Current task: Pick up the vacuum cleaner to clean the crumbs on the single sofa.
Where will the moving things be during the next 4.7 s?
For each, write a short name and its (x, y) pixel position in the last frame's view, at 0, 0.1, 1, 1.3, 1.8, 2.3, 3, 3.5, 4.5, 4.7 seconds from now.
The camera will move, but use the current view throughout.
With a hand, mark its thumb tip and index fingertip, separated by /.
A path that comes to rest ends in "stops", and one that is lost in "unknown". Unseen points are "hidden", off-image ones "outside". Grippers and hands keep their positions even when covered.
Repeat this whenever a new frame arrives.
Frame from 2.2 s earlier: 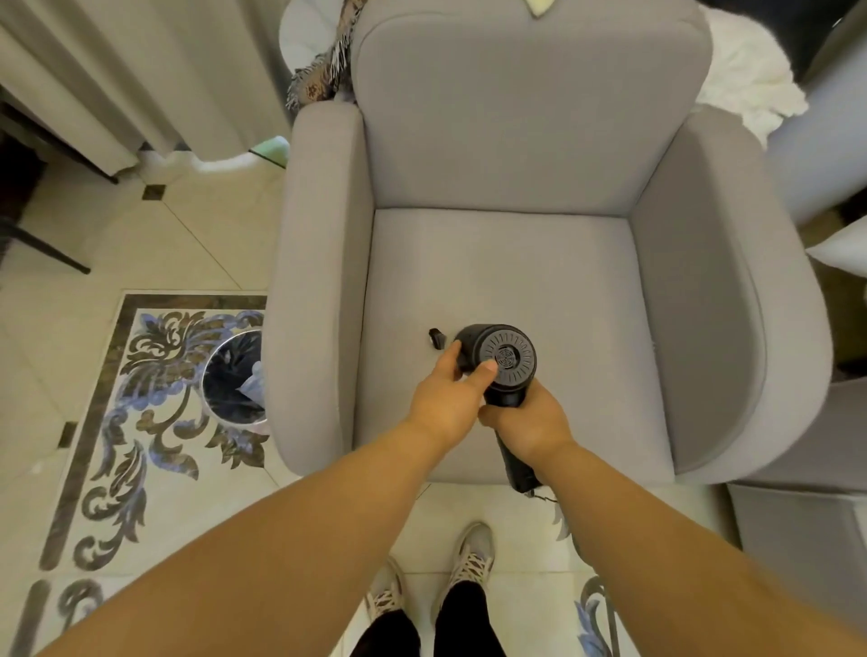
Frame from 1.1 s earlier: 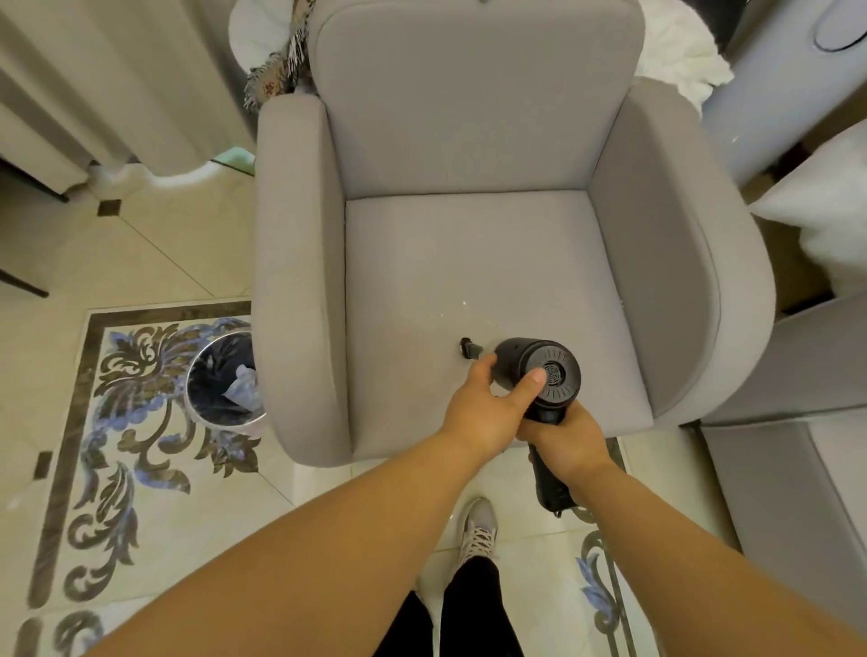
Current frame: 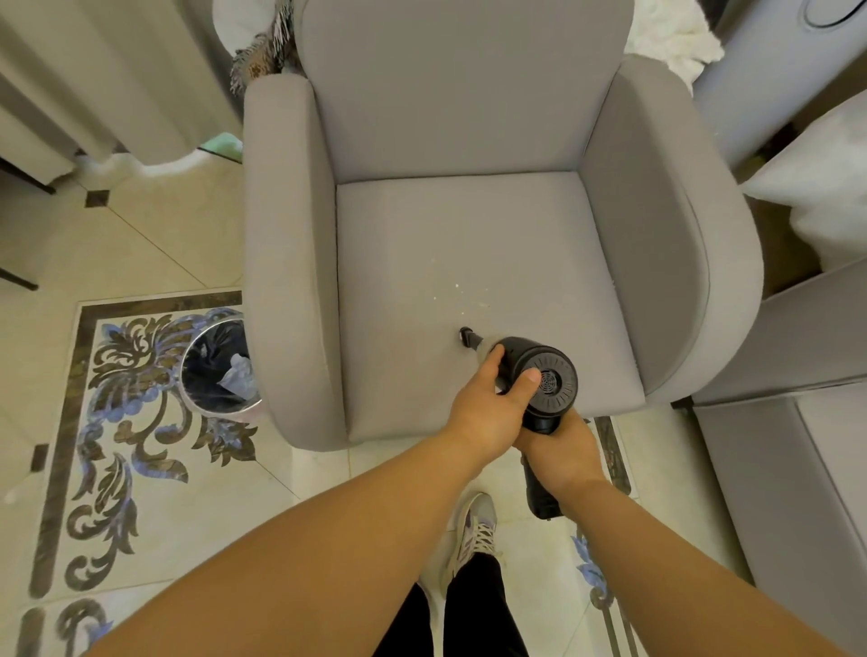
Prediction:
black handheld vacuum cleaner: (536, 381) (524, 374) (540, 378) (474, 401) (542, 456) (586, 430) (575, 338) (542, 317) (539, 286) (536, 286)
left hand: (534, 367)/(498, 339) (523, 358)/(490, 334) (534, 362)/(505, 339) (469, 386)/(440, 363) (539, 446)/(500, 415) (589, 422)/(547, 390) (569, 324)/(543, 305) (537, 300)/(509, 284) (537, 267)/(507, 256) (533, 268)/(502, 258)
right hand: (505, 434)/(517, 406) (495, 427)/(506, 400) (510, 431)/(523, 405) (456, 462)/(462, 433) (522, 515)/(528, 482) (559, 481)/(568, 447) (542, 386)/(559, 357) (511, 368)/(524, 341) (515, 335)/(524, 309) (510, 336)/(521, 310)

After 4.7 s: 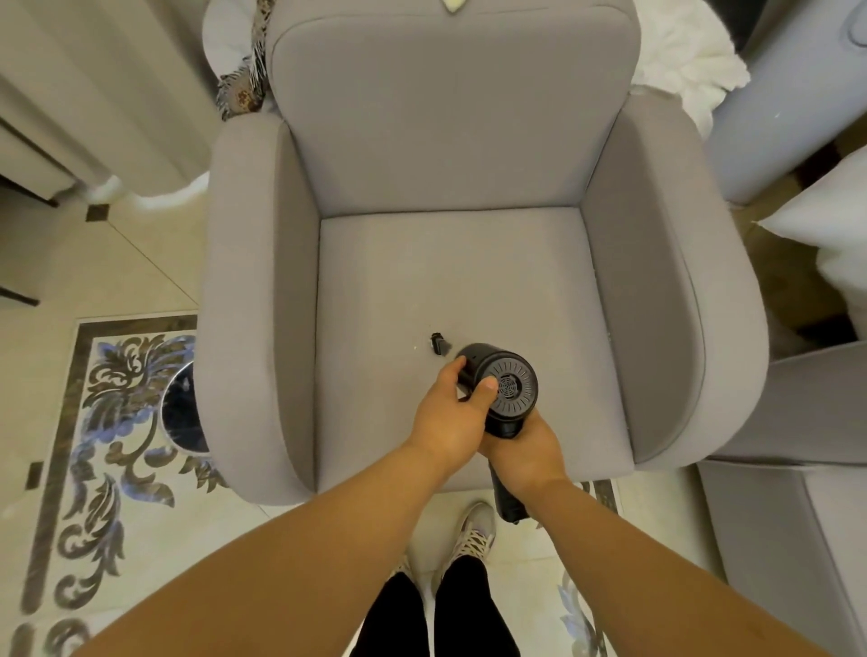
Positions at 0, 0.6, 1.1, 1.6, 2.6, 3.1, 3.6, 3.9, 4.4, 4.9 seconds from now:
black handheld vacuum cleaner: (499, 385) (482, 395) (481, 399) (523, 398) (518, 383) (478, 361) (458, 346) (468, 351) (524, 336) (465, 330)
left hand: (490, 376)/(464, 351) (472, 386)/(447, 362) (466, 390)/(446, 364) (514, 389)/(492, 360) (511, 375)/(485, 347) (472, 349)/(446, 327) (447, 338)/(424, 319) (455, 345)/(436, 324) (512, 324)/(490, 304) (454, 319)/(433, 302)
right hand: (470, 437)/(486, 403) (455, 447)/(471, 411) (451, 449)/(468, 416) (488, 448)/(504, 420) (487, 433)/(500, 405) (449, 406)/(461, 379) (434, 392)/(446, 367) (445, 398)/(460, 367) (494, 383)/(512, 353) (443, 378)/(458, 344)

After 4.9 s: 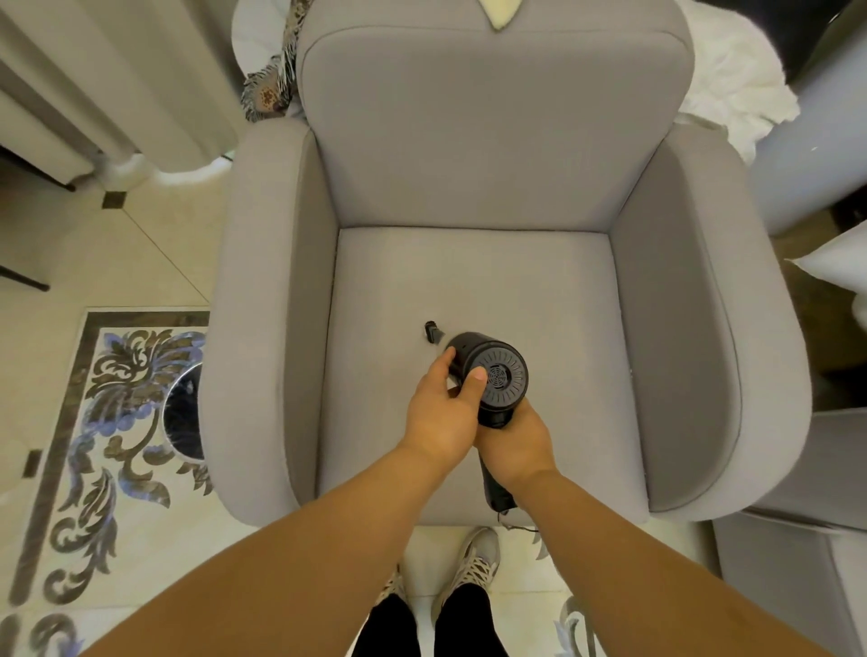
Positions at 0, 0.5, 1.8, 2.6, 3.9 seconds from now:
black handheld vacuum cleaner: (489, 374) (507, 396) (567, 414) (540, 412) (433, 380)
left hand: (480, 366)/(456, 341) (500, 388)/(474, 360) (564, 406)/(528, 374) (540, 405)/(506, 377) (420, 371)/(396, 343)
right hand: (461, 422)/(479, 387) (479, 444)/(495, 411) (534, 463)/(548, 437) (511, 471)/(518, 441) (411, 430)/(419, 407)

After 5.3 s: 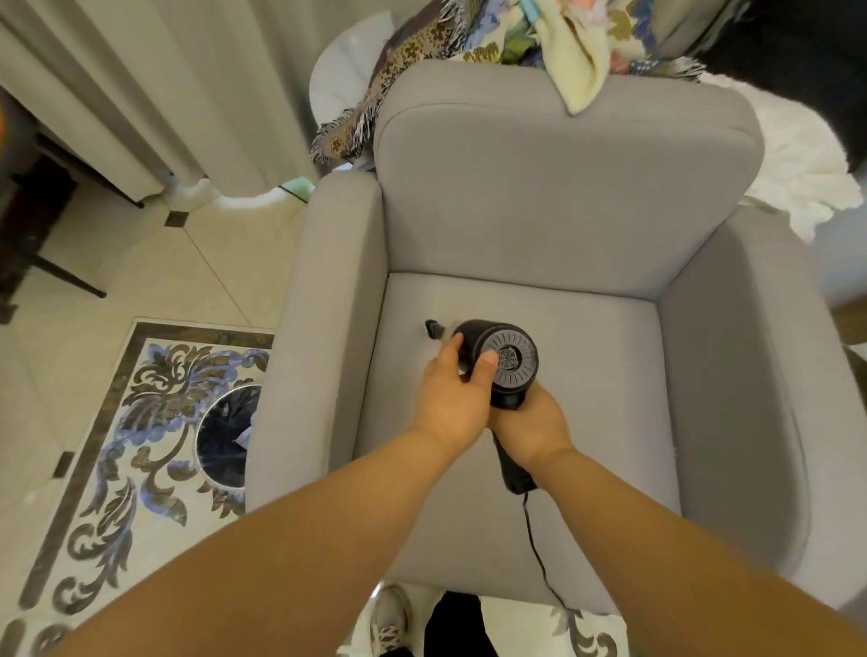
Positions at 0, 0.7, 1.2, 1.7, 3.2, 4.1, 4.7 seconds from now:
black handheld vacuum cleaner: (497, 360) (473, 409) (461, 499) (587, 647) outside (710, 596) (526, 475)
left hand: (489, 351)/(461, 326) (468, 399)/(441, 384) (456, 502)/(429, 462) outside/(541, 598) outside/(618, 613) (711, 594)/(668, 536) (523, 471)/(491, 440)
right hand: (475, 409)/(484, 378) (464, 474)/(466, 451) (441, 563)/(450, 521) outside outside (659, 629)/(682, 604) (498, 513)/(509, 487)

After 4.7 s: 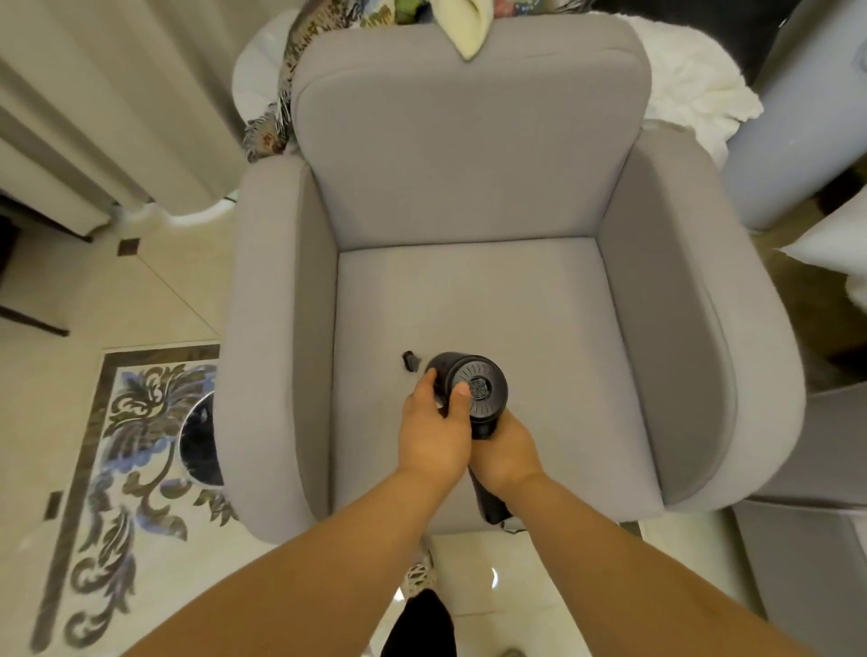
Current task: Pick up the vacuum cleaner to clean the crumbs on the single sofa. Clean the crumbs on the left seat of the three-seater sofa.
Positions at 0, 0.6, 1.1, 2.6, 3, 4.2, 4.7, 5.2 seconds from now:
black handheld vacuum cleaner: (470, 389) (452, 319) (507, 297) (478, 322) (316, 375) (167, 386) (228, 365) (234, 357)
left hand: (462, 381)/(435, 365) (438, 309)/(424, 294) (495, 285)/(475, 275) (445, 351)/(430, 319) (157, 423)/(170, 395) unknown
right hand: (451, 429)/(459, 405) (436, 363)/(447, 333) (487, 343)/(500, 314) (468, 399)/(473, 384) (329, 488)/(328, 468) (147, 476)/(188, 452) (215, 443)/(240, 424) (226, 423)/(237, 412)

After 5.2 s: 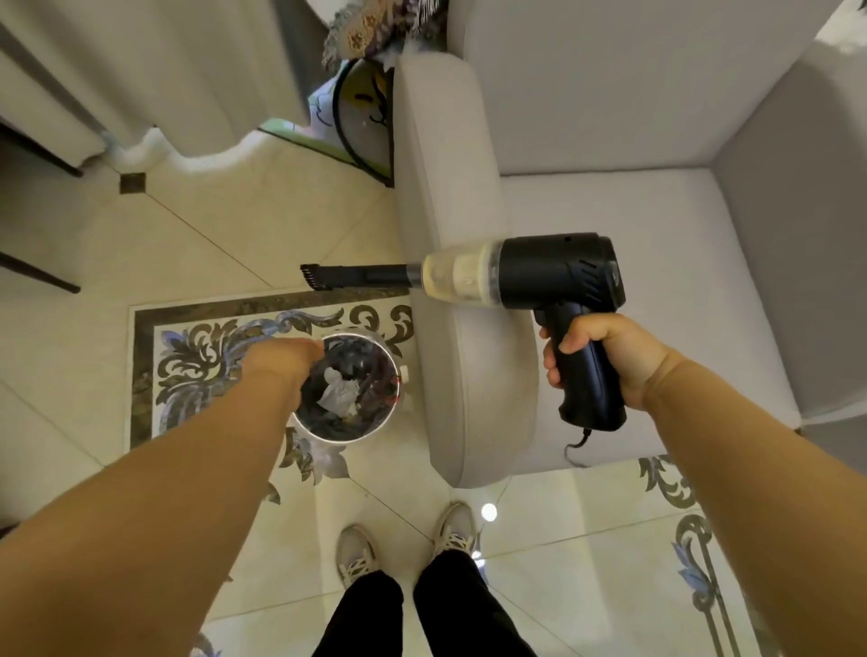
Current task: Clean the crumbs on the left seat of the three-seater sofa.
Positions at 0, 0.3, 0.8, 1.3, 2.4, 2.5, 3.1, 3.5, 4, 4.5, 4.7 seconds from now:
black handheld vacuum cleaner: (546, 275) (636, 273) outside outside outside outside outside outside outside outside outside
left hand: (320, 351)/(303, 358) (409, 296)/(416, 302) outside outside outside outside outside outside outside outside outside
right hand: (560, 350)/(539, 340) (626, 376)/(611, 361) outside outside outside outside outside outside outside outside outside

